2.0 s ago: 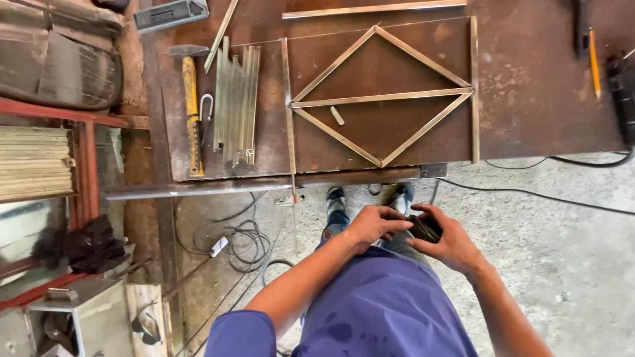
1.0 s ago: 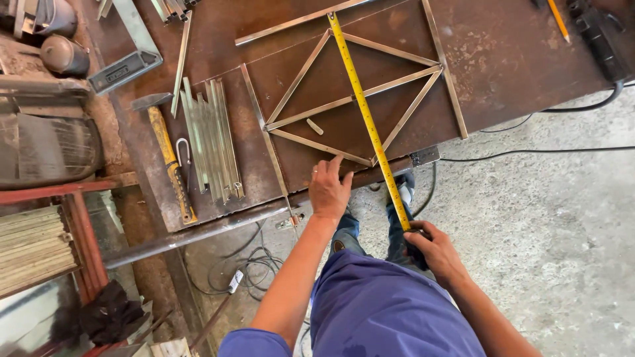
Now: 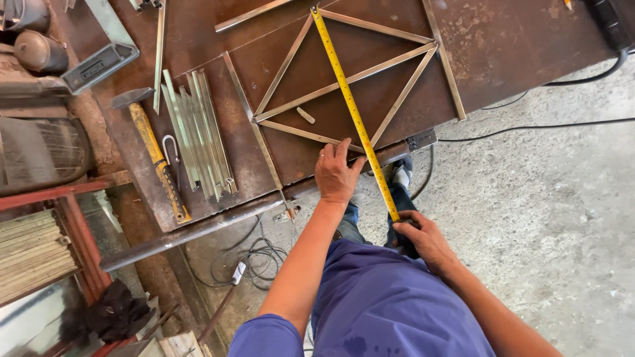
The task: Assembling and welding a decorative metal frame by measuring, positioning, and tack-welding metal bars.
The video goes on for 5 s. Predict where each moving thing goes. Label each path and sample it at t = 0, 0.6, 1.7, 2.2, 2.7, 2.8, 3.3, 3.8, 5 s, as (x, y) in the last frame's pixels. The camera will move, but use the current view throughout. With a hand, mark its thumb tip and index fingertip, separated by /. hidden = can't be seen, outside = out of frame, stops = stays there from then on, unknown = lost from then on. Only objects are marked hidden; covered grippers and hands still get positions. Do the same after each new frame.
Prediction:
right hand: (392, 226)/(394, 217) (384, 227)/(384, 219) (379, 228)/(377, 218) (384, 227)/(377, 219) (388, 226)/(381, 219) stops

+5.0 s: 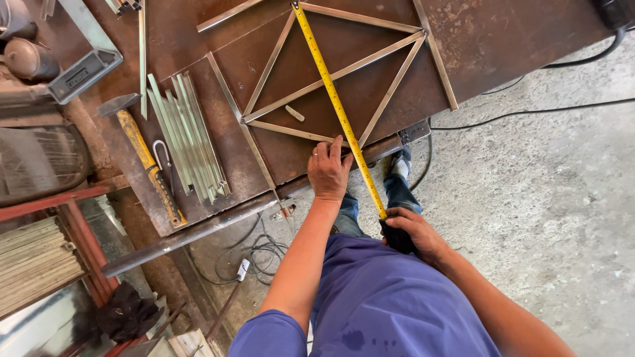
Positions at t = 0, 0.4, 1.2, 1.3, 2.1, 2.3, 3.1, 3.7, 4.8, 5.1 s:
black tape measure with yellow blade: (398, 235) (400, 233) (408, 233) (408, 232) (409, 232) (409, 233) (404, 232) (402, 235) outside outside
left hand: (354, 154)/(341, 136) (355, 153)/(341, 136) (355, 152)/(342, 135) (355, 153)/(342, 136) (355, 153)/(342, 136) (354, 155)/(342, 137) (354, 154)/(342, 137) (364, 154)/(346, 138) (299, 149)/(291, 155) (275, 149)/(259, 150)
right hand: (388, 222)/(381, 214) (386, 222)/(380, 213) (391, 221)/(383, 216) (391, 221)/(384, 216) (392, 221)/(384, 216) (392, 222)/(384, 216) (391, 222)/(383, 217) (395, 220)/(389, 211) (497, 14)/outside (453, 70)/(458, 49)

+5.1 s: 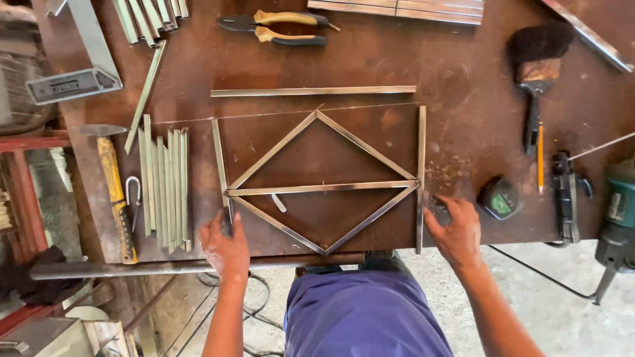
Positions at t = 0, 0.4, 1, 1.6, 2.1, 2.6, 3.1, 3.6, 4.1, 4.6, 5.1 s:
long square metal bar: (314, 91) (314, 91) (314, 91) (326, 88) (345, 68) (337, 94) (337, 94) (334, 96) (336, 96) (309, 159) (325, 280)
left hand: (239, 216)/(223, 212) (239, 215)/(230, 212) (239, 216)/(232, 214) (232, 228)/(223, 224) (242, 241)/(236, 239) (256, 238)/(248, 238) (255, 239)/(246, 234) (250, 243)/(242, 236) (253, 235)/(245, 230) (254, 262)/(252, 262) (282, 271)/(288, 279)
right hand: (425, 212)/(436, 197) (419, 210)/(430, 201) (423, 207)/(433, 201) (393, 90)/(392, 76) (397, 72)/(387, 61) (377, 91)/(370, 89) (377, 92)/(369, 90) (380, 95)/(365, 87) (376, 95)/(366, 92) (385, 167)/(378, 159) (365, 280)/(356, 276)

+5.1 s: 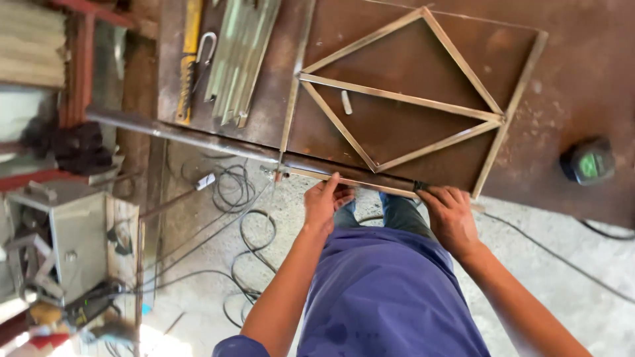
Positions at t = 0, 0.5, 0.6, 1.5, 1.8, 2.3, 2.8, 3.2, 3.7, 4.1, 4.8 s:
long square metal bar: (382, 188) (386, 180) (384, 178) (385, 177) (385, 178) (386, 179) (386, 179) (386, 185) (444, 101) outside (450, 8)
left hand: (336, 175)/(337, 187) (337, 166)/(340, 178) (334, 164)/(338, 179) (331, 163)/(336, 173) (332, 163)/(336, 172) (333, 165)/(338, 173) (332, 165)/(336, 173) (330, 168)/(336, 180) (349, 164)/(349, 178) (350, 187)/(348, 198) (331, 145)/(327, 153)
right hand: (424, 199)/(416, 193) (428, 190)/(423, 187) (429, 190)/(423, 188) (419, 186)/(416, 184) (422, 188)/(419, 184) (424, 189)/(421, 186) (422, 188)/(420, 186) (422, 198)/(418, 192) (501, 118)/(496, 106) (512, 1)/outside (500, 15)/outside

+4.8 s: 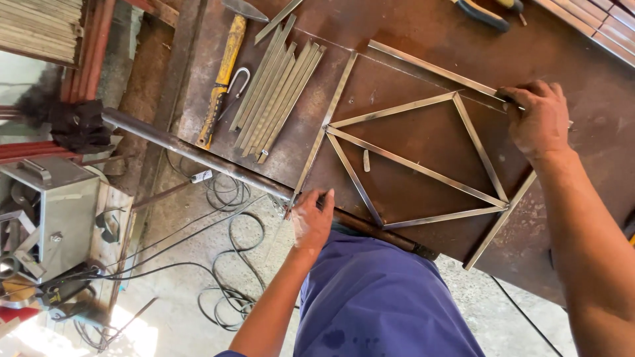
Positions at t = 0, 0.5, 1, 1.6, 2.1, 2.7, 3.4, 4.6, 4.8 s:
long square metal bar: (468, 83) (458, 90) (457, 95) (476, 77) (485, 79) (485, 79) (485, 79) (494, 85) (500, 78)
left hand: (332, 193)/(326, 198) (315, 167)/(311, 160) (318, 168)/(313, 160) (318, 167)/(306, 155) (318, 176)/(291, 153) (318, 173)/(296, 160) (324, 178)/(299, 160) (327, 186)/(300, 169) (328, 188)/(302, 172)
right hand: (511, 107)/(502, 91) (492, 108)/(486, 95) (489, 111)/(484, 99) (539, 113)/(554, 88) (544, 227)/(573, 214) (539, 223)/(565, 208) (541, 223)/(564, 208) (537, 120)/(555, 96) (546, 105)/(553, 99)

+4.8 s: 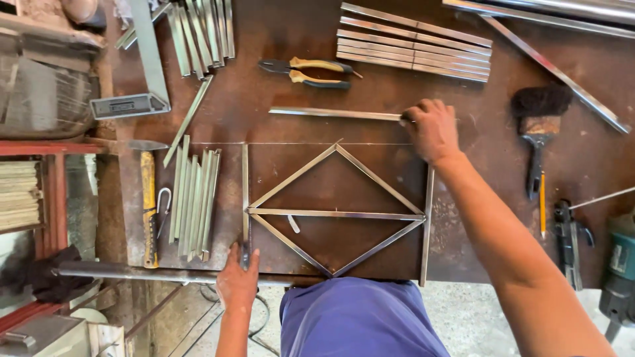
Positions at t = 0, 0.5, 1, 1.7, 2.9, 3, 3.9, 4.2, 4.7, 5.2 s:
long square metal bar: (357, 115) (384, 97) (379, 110) stops
left hand: (257, 253)/(233, 245) (259, 246)/(234, 239) (198, 218)/(187, 212) (273, 263)/(269, 255) (220, 259)/(210, 249) (219, 259)/(211, 249) (223, 258)/(210, 247) (226, 254)/(217, 246) (220, 251)/(210, 242) (225, 259)/(213, 249)
right hand: (403, 122)/(407, 116) (443, 117)/(451, 96) (431, 193)/(438, 182) (371, 245)/(374, 236) (437, 237)/(447, 223) (436, 237)/(445, 223) (439, 237)/(450, 222) (441, 234)/(450, 219) (443, 227)/(454, 207) (446, 234)/(450, 210)

